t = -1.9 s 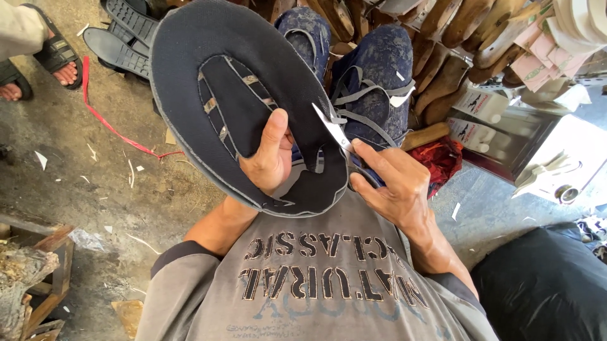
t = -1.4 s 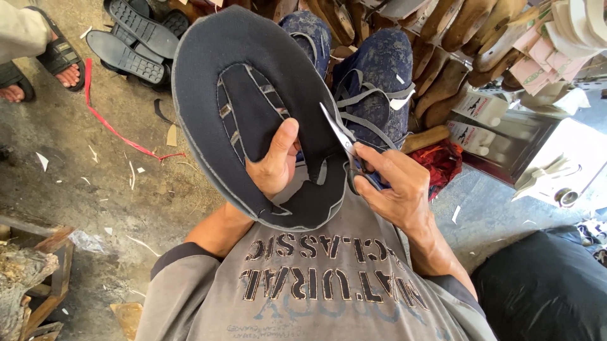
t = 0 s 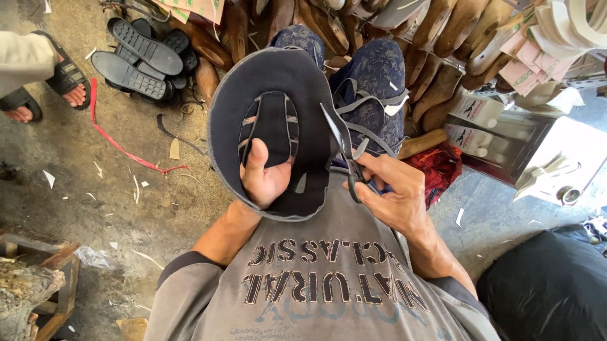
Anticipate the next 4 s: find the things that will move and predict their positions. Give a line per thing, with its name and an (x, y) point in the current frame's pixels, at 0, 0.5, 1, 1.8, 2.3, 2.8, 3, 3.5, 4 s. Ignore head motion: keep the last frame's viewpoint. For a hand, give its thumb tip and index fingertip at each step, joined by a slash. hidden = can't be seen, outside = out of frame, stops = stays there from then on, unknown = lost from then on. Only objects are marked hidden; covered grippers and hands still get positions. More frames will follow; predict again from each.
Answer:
black shoe upper with gray edging: (271, 133) (282, 142) (295, 154) (295, 160) (264, 149) (266, 154) (264, 152) (265, 156) (265, 158)
scissors with blue and black handles: (346, 152) (349, 150) (359, 149) (367, 151) (366, 157) (366, 158) (365, 159) (364, 163) (360, 168)
left hand: (257, 146)/(269, 112) (270, 150)/(285, 123) (279, 140)/(306, 136) (289, 145)/(302, 153) (261, 124)/(288, 118) (271, 130)/(295, 137) (275, 127)/(298, 136) (276, 132)/(297, 141) (268, 121)/(285, 126)
right hand: (351, 179)/(352, 155) (352, 176)/(355, 154) (355, 176)/(363, 152) (368, 178)/(374, 154) (372, 186)/(372, 162) (373, 185)/(373, 159) (375, 186)/(373, 163) (376, 188)/(372, 164) (373, 193)/(367, 171)

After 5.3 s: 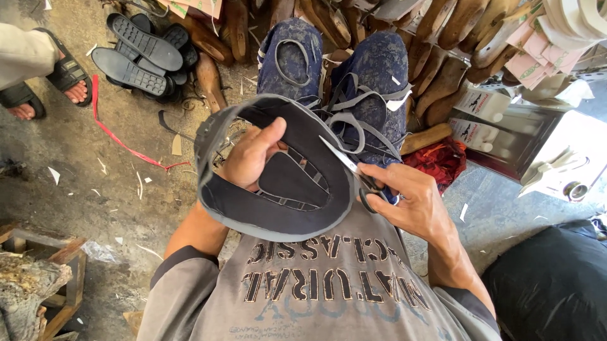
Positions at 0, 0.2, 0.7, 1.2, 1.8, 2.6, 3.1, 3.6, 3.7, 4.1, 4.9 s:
black shoe upper with gray edging: (275, 170) (277, 173) (282, 176) (284, 177) (290, 148) (280, 120) (275, 120) (278, 120) (279, 120) (277, 121) (297, 167)
left hand: (294, 116)/(306, 155) (292, 123)/(300, 164) (296, 115)/(309, 156) (298, 110)/(312, 148) (315, 103)/(317, 115) (316, 99)/(316, 99) (309, 96)/(304, 90) (301, 95)/(306, 96) (299, 93)/(306, 95) (299, 91)/(304, 93) (266, 116)/(270, 115)
right hand: (367, 193)/(360, 169) (364, 191)/(358, 168) (363, 190)/(357, 168) (365, 189)/(358, 166) (337, 144)/(353, 104) (317, 114)/(322, 96) (313, 97)/(310, 92) (318, 96)/(315, 91) (321, 95)/(316, 90) (310, 95)/(308, 88) (323, 164)/(319, 133)

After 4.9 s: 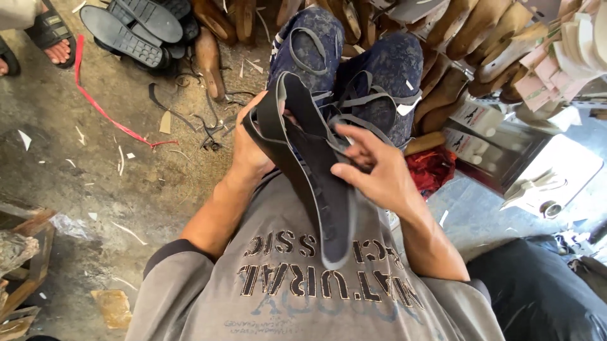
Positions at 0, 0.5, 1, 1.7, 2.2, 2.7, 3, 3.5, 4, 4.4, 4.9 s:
black shoe upper with gray edging: (308, 161) (307, 167) (308, 155) (313, 163) (317, 167) (318, 166) (319, 165) (324, 163) (323, 169) stops
scissors with blue and black handles: hidden (371, 166) (405, 166) (366, 168) (362, 166) (361, 160) stops
left hand: (282, 104)/(285, 104) (285, 108)/(284, 111) (282, 109)/(287, 111) (288, 123)/(292, 121) (293, 130)/(298, 127) (298, 130)/(306, 129) (302, 133)/(313, 128) (315, 146)/(309, 82) (285, 110)/(302, 113) (287, 115)/(304, 118) (287, 116)/(304, 115)
right hand: (338, 162)/(337, 129) (381, 179)/(387, 163) (406, 195)/(411, 171) (377, 191)/(381, 170) (373, 187)/(374, 167) (373, 183)/(372, 162) (370, 181)/(370, 158) (369, 180)/(368, 160) (370, 180)/(371, 157) (369, 183)/(369, 159) (366, 183)/(368, 156)

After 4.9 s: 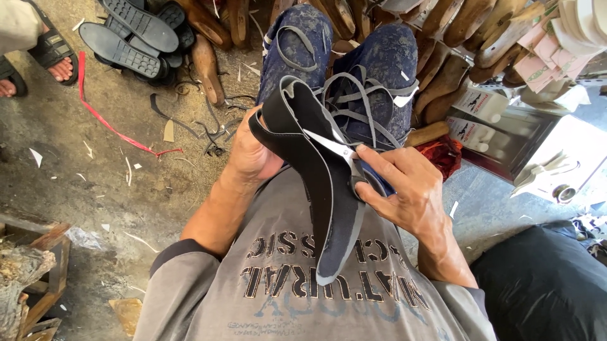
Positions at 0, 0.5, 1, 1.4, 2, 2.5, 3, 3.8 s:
black shoe upper with gray edging: (315, 169) (320, 170) (324, 160) (273, 173) (311, 200) (301, 206) (308, 213) (296, 198)
left hand: (276, 116)/(293, 114) (277, 116)/(296, 113) (309, 134)/(297, 92) (275, 101)/(274, 105) (296, 114)/(311, 117) (297, 119)/(313, 121) (307, 137)/(319, 142) (308, 126)/(313, 136)
right hand: (359, 179)/(358, 151) (364, 178)/(358, 155) (362, 180)/(363, 156) (368, 179)/(365, 158) (364, 181)/(364, 155) (370, 182)/(366, 161) (368, 186)/(364, 162) (368, 188)/(367, 161)

